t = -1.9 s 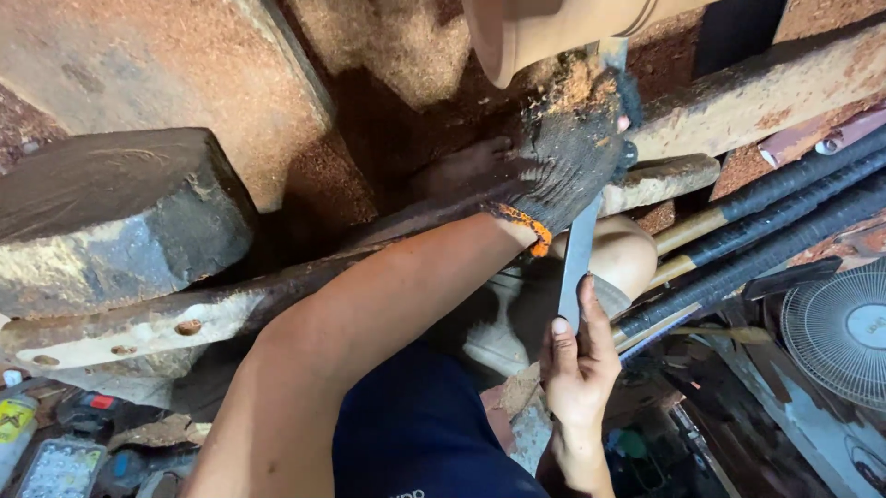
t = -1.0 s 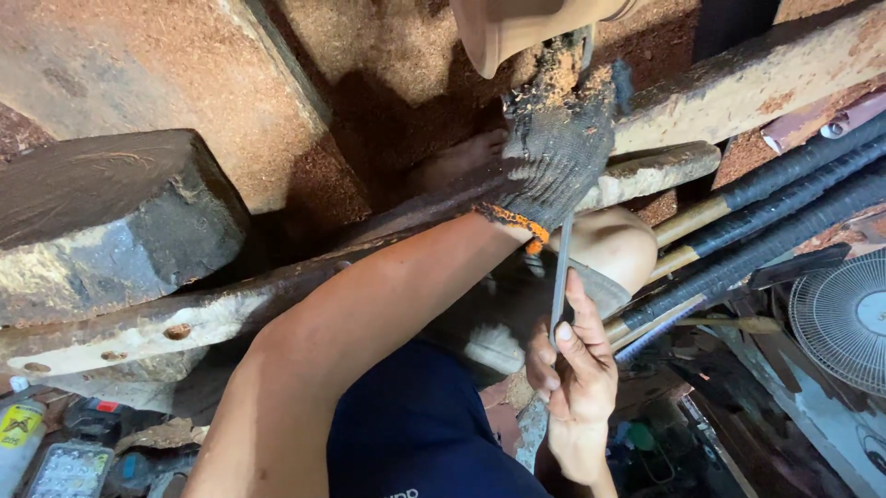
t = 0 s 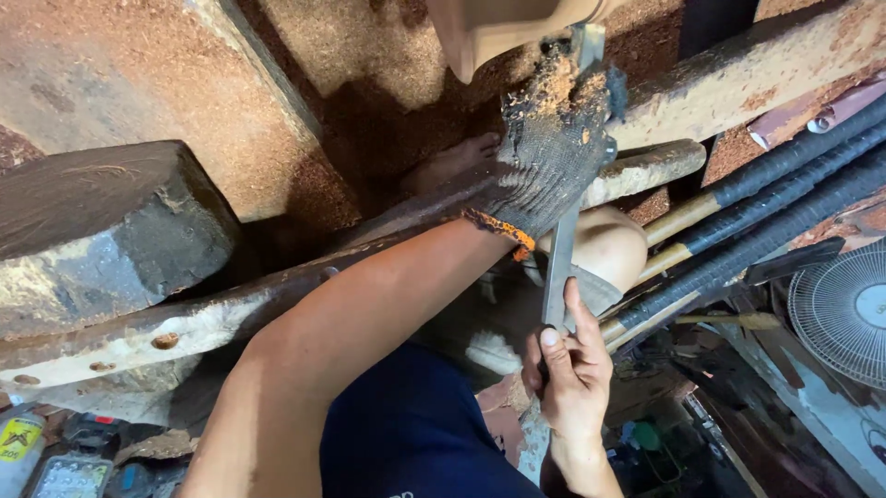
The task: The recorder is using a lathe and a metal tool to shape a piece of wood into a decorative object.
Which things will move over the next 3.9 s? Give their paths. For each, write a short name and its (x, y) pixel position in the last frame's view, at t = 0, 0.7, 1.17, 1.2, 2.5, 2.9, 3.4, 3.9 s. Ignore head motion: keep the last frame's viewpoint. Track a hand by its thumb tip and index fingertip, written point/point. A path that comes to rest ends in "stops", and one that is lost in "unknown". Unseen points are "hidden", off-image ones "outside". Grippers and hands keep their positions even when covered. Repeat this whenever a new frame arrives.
flat metal turning chisel: (563, 242) (563, 240) (559, 239) (559, 239) (600, 236) (634, 224) (642, 197) (644, 190)
left hand: (458, 216)/(462, 203) (582, 76)/(583, 65) (581, 69)/(590, 64) (578, 68)/(590, 65) (571, 128)/(592, 132) (596, 117)/(609, 121) (588, 109)/(590, 86) (582, 101)/(583, 83)
right hand: (549, 335)/(572, 284) (565, 331)/(575, 277) (560, 327)/(574, 276) (560, 327)/(575, 276) (636, 349)/(648, 299) (670, 311)/(670, 260) (694, 294)/(692, 246) (700, 286)/(702, 242)

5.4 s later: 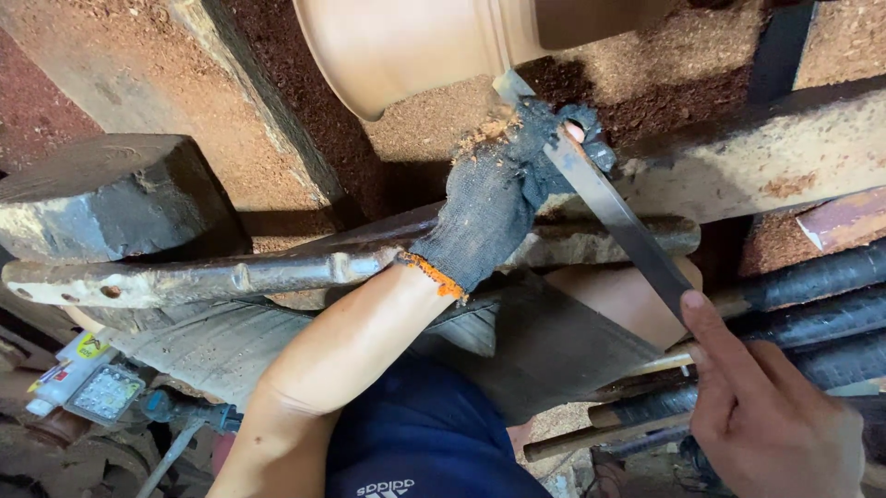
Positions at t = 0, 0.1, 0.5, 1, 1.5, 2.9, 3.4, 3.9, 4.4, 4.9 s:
flat metal turning chisel: (616, 219) (616, 219) (612, 235) (607, 233) (592, 237) (521, 280) (569, 245) (556, 224) stops
left hand: (525, 170)/(532, 164) (522, 166)/(532, 164) (518, 184)/(522, 171) (516, 181)/(528, 163) (526, 186)/(533, 157) (437, 85)/(402, 62) (499, 160)/(505, 141) (548, 122)/(549, 119) (551, 123)/(560, 147) (539, 167)/(543, 169)
right hand: (707, 361)/(698, 301) (702, 356)/(695, 295) (676, 350)/(680, 294) (669, 351)/(675, 298) (641, 354)/(649, 298) (536, 396)/(552, 355) (580, 366)/(597, 327) (570, 340)/(586, 301) stops

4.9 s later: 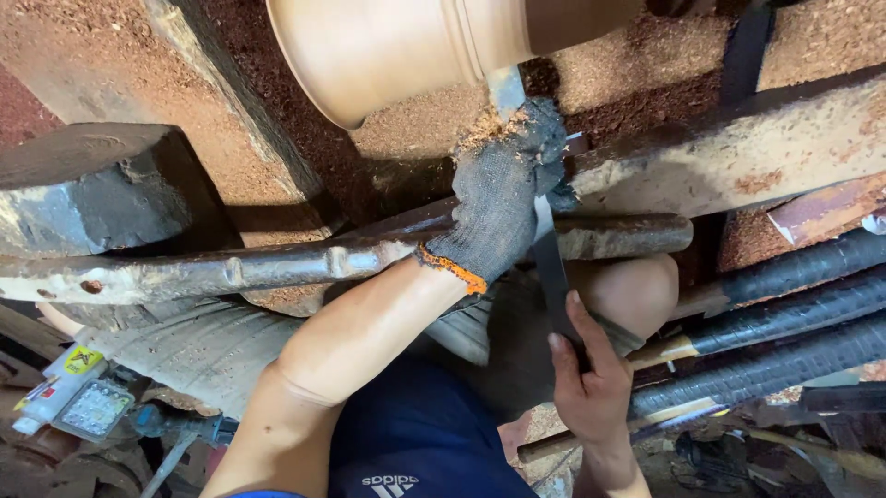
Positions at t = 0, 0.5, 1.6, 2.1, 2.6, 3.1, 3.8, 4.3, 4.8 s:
flat metal turning chisel: (544, 228) (547, 235) (553, 237) (552, 230) (552, 228) (555, 225) (569, 232) (597, 272) outside
left hand: (526, 170)/(530, 171) (541, 136)/(543, 140) (547, 140)/(546, 151) (545, 116)/(545, 136) (541, 115)/(542, 138) (538, 172)/(541, 165) (576, 109)/(583, 137) (584, 177)/(599, 149) (579, 167)/outside
right hand: (558, 338)/(573, 300) (555, 335)/(573, 301) (568, 342)/(585, 302) (572, 339)/(586, 299) (570, 337)/(585, 299) (568, 333)/(585, 297) (563, 331)/(586, 301) (578, 385)/(619, 355) outside

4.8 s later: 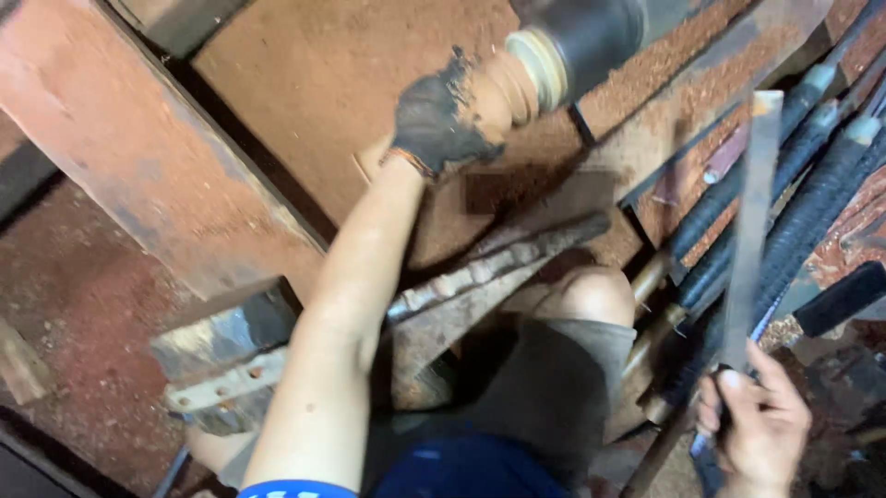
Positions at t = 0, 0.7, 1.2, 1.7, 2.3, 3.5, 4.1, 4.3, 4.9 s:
flat metal turning chisel: (748, 249) (767, 293) (530, 214) (516, 184) (518, 177) (520, 170) (520, 177) (521, 177) (529, 169)
notched tool rest bar with holes: (401, 304) (369, 250) (393, 262) (407, 282) stops
left hand: (496, 147)/(465, 52) (334, 286)/(310, 251) (400, 260)/(382, 217) (496, 143)/(485, 143) (472, 113)/(484, 121) (469, 102)/(478, 113) (466, 118)/(477, 119) (472, 120)/(481, 115) (491, 101)/(499, 107)
right hand: (724, 378)/(742, 342) (755, 380)/(758, 357) (583, 274)/(575, 250) (562, 229)/(548, 197) (560, 232)/(552, 199) (566, 224)/(556, 191) (567, 230)/(559, 199) (565, 230)/(559, 201) (559, 219)/(556, 193)

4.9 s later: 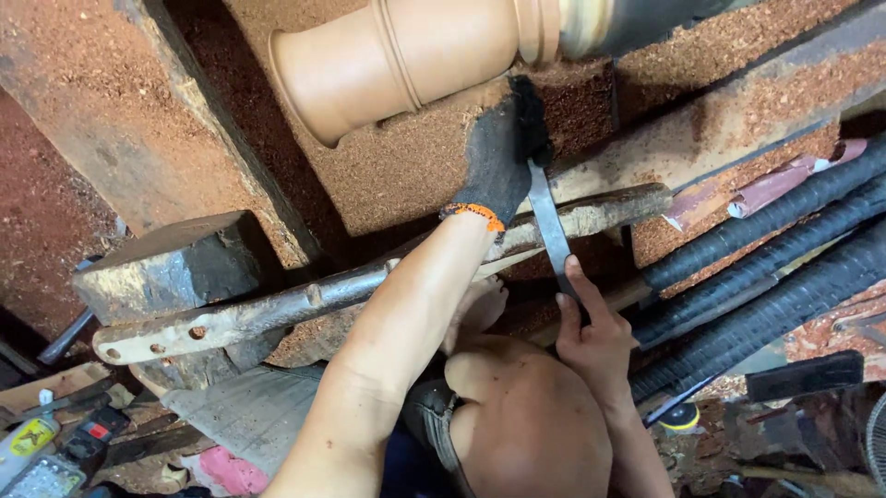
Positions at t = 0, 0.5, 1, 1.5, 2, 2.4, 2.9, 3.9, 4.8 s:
flat metal turning chisel: (547, 214) (546, 213) (536, 210) (528, 219) (525, 220) (530, 210) (560, 193) (562, 183) (555, 178)
left hand: (524, 98)/(532, 112) (513, 90)/(523, 106) (502, 105)/(510, 124) (517, 160)/(494, 146) (517, 160)/(491, 138) (497, 99)/(508, 114) (522, 112)/(523, 119) (513, 92)/(521, 101) (505, 74)/(519, 92)
right hand: (564, 295)/(572, 263) (571, 293)/(576, 259) (569, 296)/(572, 254) (568, 295)/(562, 251) (566, 298)/(559, 253) (562, 296)/(565, 256) (624, 270)/(619, 226) (606, 259)/(608, 229) (599, 272)/(591, 235)

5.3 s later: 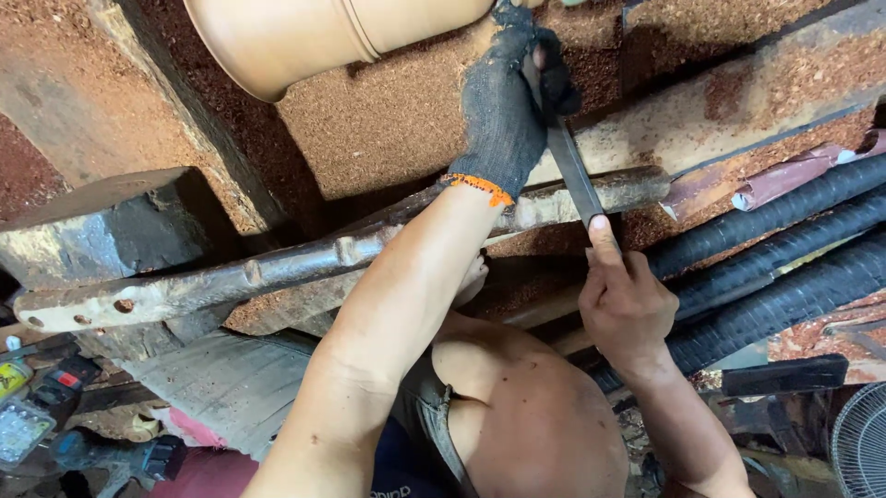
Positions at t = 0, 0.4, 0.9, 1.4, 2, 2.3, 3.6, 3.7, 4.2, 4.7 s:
flat metal turning chisel: (565, 149) (563, 153) (559, 160) (561, 160) (571, 167) (577, 160) (571, 166) (570, 165) (562, 171) (566, 188)
left hand: (518, 15)/(532, 65) (520, 17)/(528, 65) (511, 41)/(526, 59) (525, 82)/(526, 78) (515, 59)/(527, 56) (529, 39)/(540, 48) (522, 30)/(540, 53) (517, 23)/(538, 57) (522, 56)/(531, 64) (526, 95)/(535, 97)
right hand: (596, 252)/(601, 217) (597, 248)/(605, 215) (597, 250)/(607, 213) (608, 255)/(609, 206) (620, 271)/(620, 219) (625, 265)/(629, 225) (609, 268)/(616, 232) (608, 268)/(616, 231) (602, 268)/(607, 220) (599, 294)/(602, 245)

